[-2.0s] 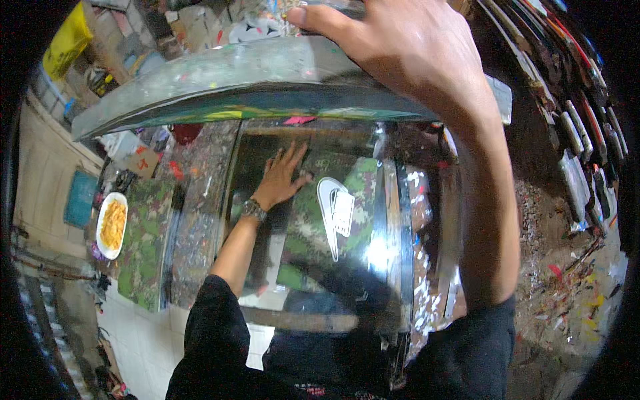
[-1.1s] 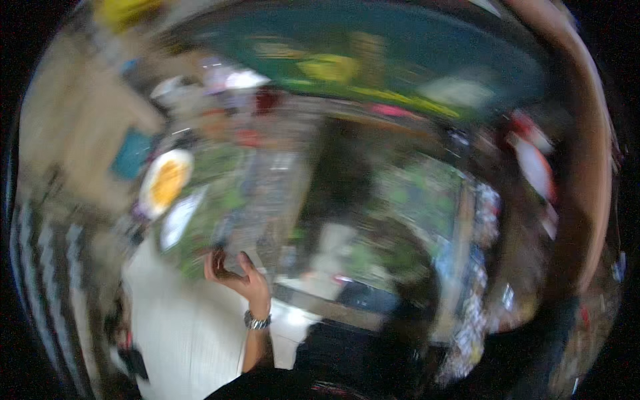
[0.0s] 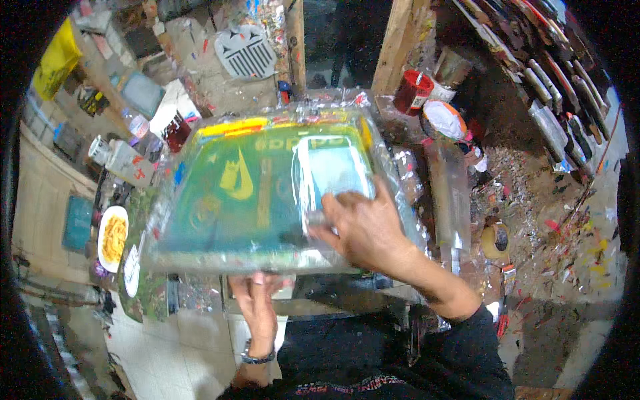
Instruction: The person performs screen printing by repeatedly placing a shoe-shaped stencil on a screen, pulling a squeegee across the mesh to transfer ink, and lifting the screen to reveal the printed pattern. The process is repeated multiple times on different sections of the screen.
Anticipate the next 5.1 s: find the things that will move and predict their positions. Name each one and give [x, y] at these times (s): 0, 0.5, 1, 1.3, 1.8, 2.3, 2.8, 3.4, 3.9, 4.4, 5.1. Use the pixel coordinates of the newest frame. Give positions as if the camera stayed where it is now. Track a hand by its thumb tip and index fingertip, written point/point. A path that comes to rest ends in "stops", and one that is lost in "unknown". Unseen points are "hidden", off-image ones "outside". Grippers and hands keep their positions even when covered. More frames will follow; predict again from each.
green mesh printing screen frame: [275, 195] [277, 198] [281, 202] [283, 205] [280, 200] [280, 199] [273, 82] [255, 68] [261, 64] [269, 70] [292, 88]
small squeegee: [325, 222] [315, 164] [317, 141] [332, 231] [320, 163] [326, 255] hidden hidden hidden hidden hidden
green camouflage fabric piece: hidden hidden hidden hidden hidden hidden [325, 202] [265, 211] [191, 243] [148, 258] [148, 258]
green camouflage fabric piece: hidden hidden hidden hidden hidden hidden hidden hidden [265, 235] [237, 223] [327, 208]
left hand: [253, 273]/[247, 264] [271, 290]/[270, 287] [271, 288]/[264, 285] [271, 291]/[266, 288] [271, 291]/[267, 288] [262, 285]/[266, 286] [285, 153]/[270, 133] [212, 215]/[209, 220] [145, 265]/[148, 264] [274, 239]/[252, 224] [335, 237]/[329, 210]
right hand: [315, 225]/[334, 204] [315, 167]/[317, 159] [311, 147]/[314, 132] [335, 232]/[332, 219] [317, 165]/[324, 157] [327, 260]/[336, 242] [280, 40]/[322, 31] outside outside unknown

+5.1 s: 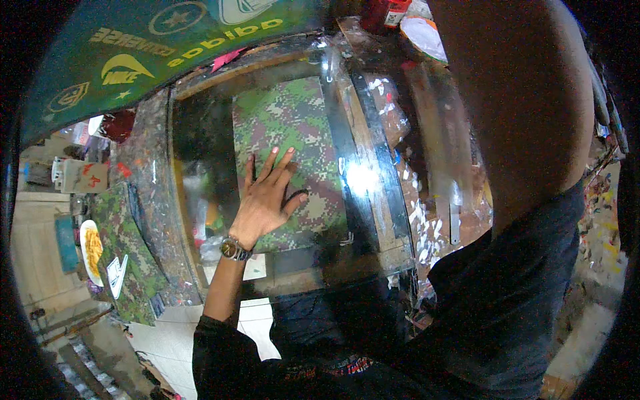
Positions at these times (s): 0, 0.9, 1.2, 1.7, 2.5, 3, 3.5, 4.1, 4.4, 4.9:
green mesh printing screen frame: [155, 42] outside [127, 31] [225, 168] [238, 166] [241, 165] [229, 165] [132, 28] [122, 28] [171, 17]
small squeegee: hidden hidden hidden [297, 211] [292, 223] [278, 121] [290, 234] hidden hidden hidden
green camouflage fabric piece: [288, 165] [290, 161] [289, 161] [289, 161] [289, 161] [289, 161] [289, 161] [289, 161] [286, 160] [96, 272]
left hand: [304, 199]/[292, 166] [271, 224]/[263, 188] [269, 222]/[253, 183] [240, 266]/[236, 258] [245, 271]/[240, 267] [244, 273]/[240, 270] [228, 270]/[232, 264] [236, 105]/[223, 82] [237, 134]/[235, 133] [120, 305]/[120, 302]
right hand: [432, 199]/[443, 143] outside unknown

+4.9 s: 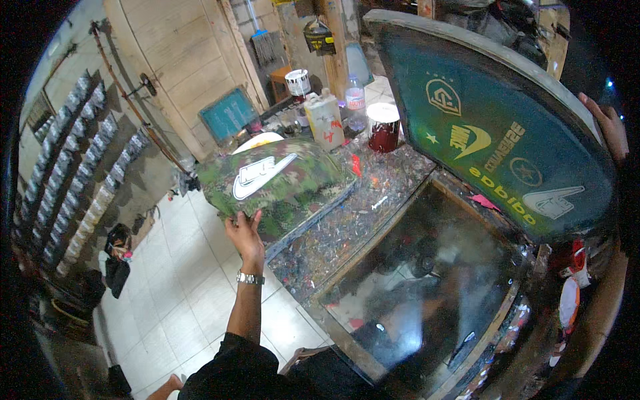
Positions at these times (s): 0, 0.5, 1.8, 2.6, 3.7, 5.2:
green mesh printing screen frame: [495, 140] [504, 139] [511, 172] [509, 196] [510, 178] [513, 164]
green camouflage fabric piece: [272, 182] [272, 192] [339, 226] [339, 226] hidden hidden
green camouflage fabric piece: hidden hidden [389, 317] [373, 300] [429, 294] [429, 292]
left hand: [239, 210]/[239, 208] [303, 223]/[296, 213] [388, 362]/[395, 350] [332, 233]/[333, 213] [375, 324]/[369, 301] [464, 279]/[486, 268]
right hand: [580, 96]/[588, 114] [593, 118]/[597, 109] [577, 143]/[576, 137] [544, 252]/[548, 229] [574, 121]/[567, 114] [580, 99]/[573, 101]

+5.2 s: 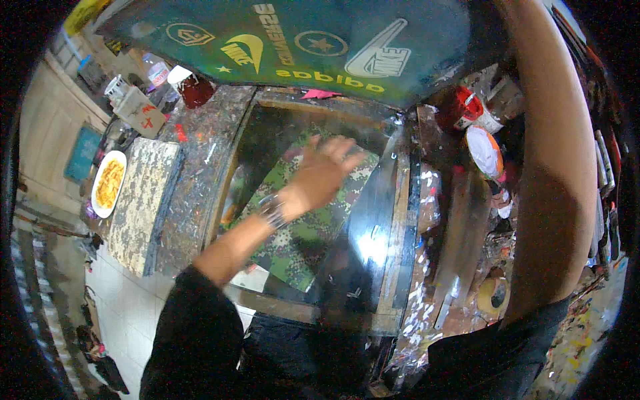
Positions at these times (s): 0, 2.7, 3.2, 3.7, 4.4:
green mesh printing screen frame: [290, 38] hidden [305, 127] [279, 191] [286, 187]
small squeegee: hidden hidden hidden [310, 261] [340, 127]
green camouflage fabric piece: [300, 212] [334, 211] stops
left hand: [333, 180]/[350, 158] [288, 266]/[287, 227] [265, 263]/[245, 214] [246, 275]/[241, 261] [245, 273]/[236, 266]

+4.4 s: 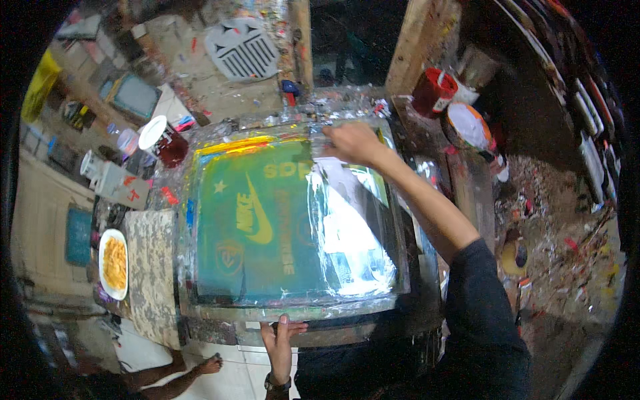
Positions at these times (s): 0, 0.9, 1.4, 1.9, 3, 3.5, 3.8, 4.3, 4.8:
green mesh printing screen frame: [292, 220] [293, 221] [300, 232] [326, 87] [299, 229] [292, 223] stops
small squeegee: [328, 147] [349, 249] [365, 291] hidden [362, 260] [337, 186] [331, 170] [351, 257] [353, 281]
left hand: [280, 316]/[267, 310] [277, 318]/[274, 313] [264, 322]/[265, 319] [305, 181]/[299, 158] [284, 315]/[273, 302] [287, 318]/[281, 310] [288, 317]/[279, 307] [287, 317]/[278, 311] [284, 318]/[277, 313]
right hand: [323, 156]/[329, 139] [351, 243]/[358, 235] [350, 300]/[383, 278] outside/[450, 46] [358, 275]/[366, 256] [334, 191]/[342, 177] [331, 179]/[334, 164] [347, 255]/[353, 236] [357, 274]/[357, 260]

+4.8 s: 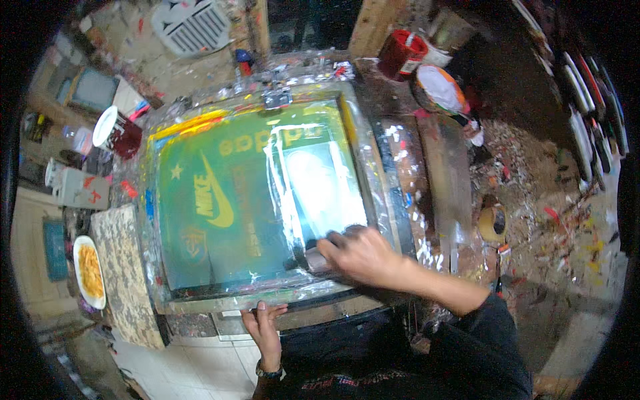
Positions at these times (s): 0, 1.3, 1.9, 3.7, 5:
green mesh printing screen frame: [258, 198] [246, 188] [219, 10] [244, 113] [253, 201]
small squeegee: [324, 258] hidden hidden hidden [299, 119]
green camouflage fabric piece: hidden [342, 277] [242, 217] [177, 342] hidden
green camouflage fabric piece: hidden hidden [346, 198] [337, 230] hidden
left hand: [259, 302]/[252, 297] [205, 237]/[172, 208] [168, 236]/[159, 228] [306, 287]/[295, 250] [259, 300]/[254, 295]
right hand: [327, 250]/[326, 235] [269, 155]/[367, 107] unknown

